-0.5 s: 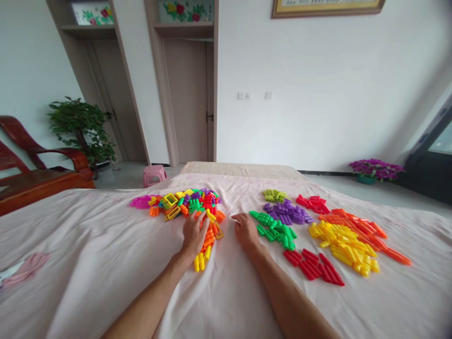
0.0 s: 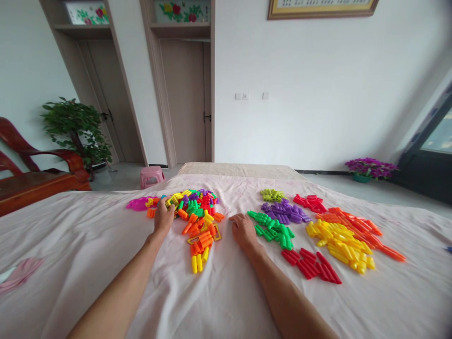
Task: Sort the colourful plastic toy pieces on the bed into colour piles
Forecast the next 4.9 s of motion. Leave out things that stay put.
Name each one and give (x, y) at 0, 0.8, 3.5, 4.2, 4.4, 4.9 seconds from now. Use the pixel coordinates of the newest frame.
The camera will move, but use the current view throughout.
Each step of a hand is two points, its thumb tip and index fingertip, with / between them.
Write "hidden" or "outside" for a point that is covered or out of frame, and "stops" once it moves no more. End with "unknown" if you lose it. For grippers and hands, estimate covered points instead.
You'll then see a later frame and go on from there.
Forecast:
stack of yellow square frames: (172, 202) (189, 219) stops
orange peg piece: hidden hidden hidden (215, 237) (221, 232) (300, 212)
left hand: (173, 204)/(171, 196) (168, 228)/(165, 221) unknown
right hand: (236, 224)/(229, 220) (235, 225)/(229, 223) (292, 209)/(284, 203) (217, 242)/(212, 235) (221, 237)/(219, 229) (297, 214)/(295, 207)

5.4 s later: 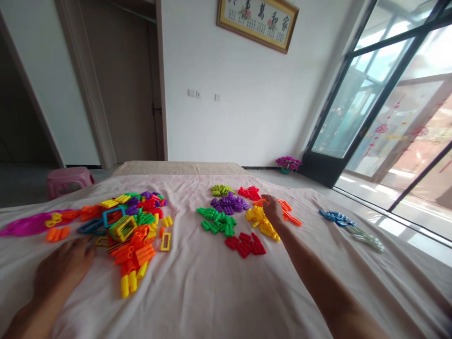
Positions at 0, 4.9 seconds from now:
right hand: (265, 202)/(261, 196) (199, 280)/(191, 261)

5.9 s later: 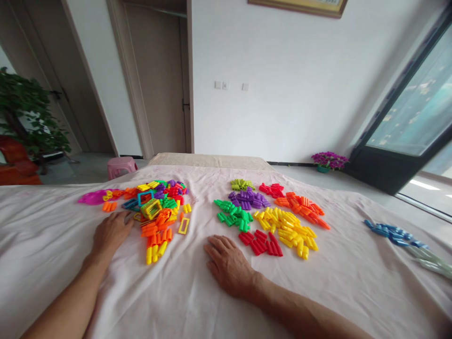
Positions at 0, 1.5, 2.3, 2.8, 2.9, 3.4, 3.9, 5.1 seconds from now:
bunch of dark red pegs: (261, 243) (261, 243) (245, 240) (220, 248) (217, 249) (212, 249) (212, 239) (216, 189)
right hand: (209, 265)/(204, 251) (267, 213)/(267, 204) (242, 238)/(246, 235) (221, 242)/(220, 240) (215, 248)/(216, 238) (208, 268)/(206, 243) (211, 246)/(210, 237) (213, 181)/(213, 184)

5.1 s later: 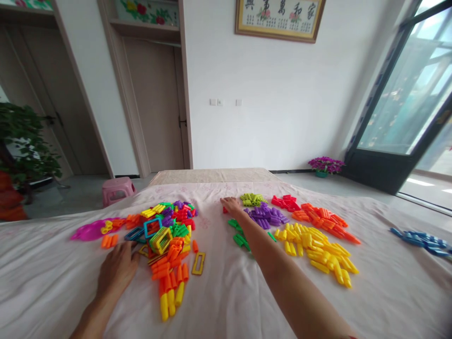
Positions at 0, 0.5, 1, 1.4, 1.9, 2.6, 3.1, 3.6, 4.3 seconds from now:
bunch of green pegs: (242, 235) (242, 235) (242, 235) (242, 244) (238, 245) (244, 244) stops
green peg piece: hidden hidden hidden hidden hidden hidden (190, 241) (235, 219) hidden
right hand: (223, 199)/(222, 202) (229, 215)/(229, 209) (253, 224)/(249, 218) (251, 235)/(248, 227) (234, 242)/(227, 234) (190, 236)/(184, 228) (192, 248)/(186, 235) (237, 225)/(231, 216) (184, 237)/(178, 230)

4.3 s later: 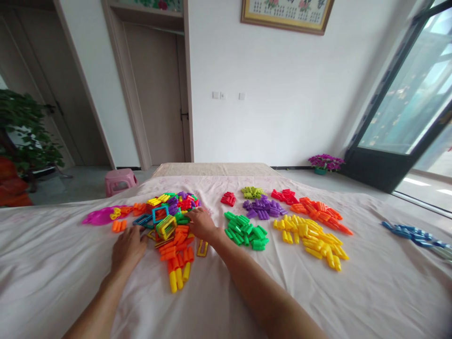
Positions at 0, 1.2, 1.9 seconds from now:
green peg piece: (182, 218) (183, 217) (211, 206)
right hand: (189, 224)/(183, 218) (185, 223)/(183, 216) (212, 210)/(208, 206)

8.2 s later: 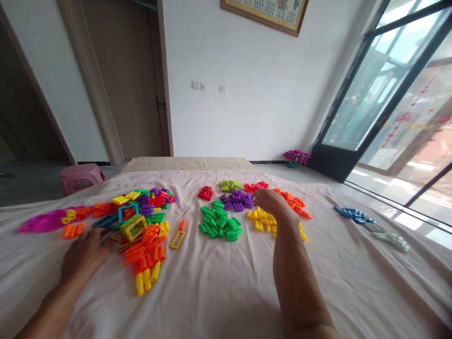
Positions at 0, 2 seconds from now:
right hand: (256, 201)/(252, 200) (255, 196)/(254, 191)

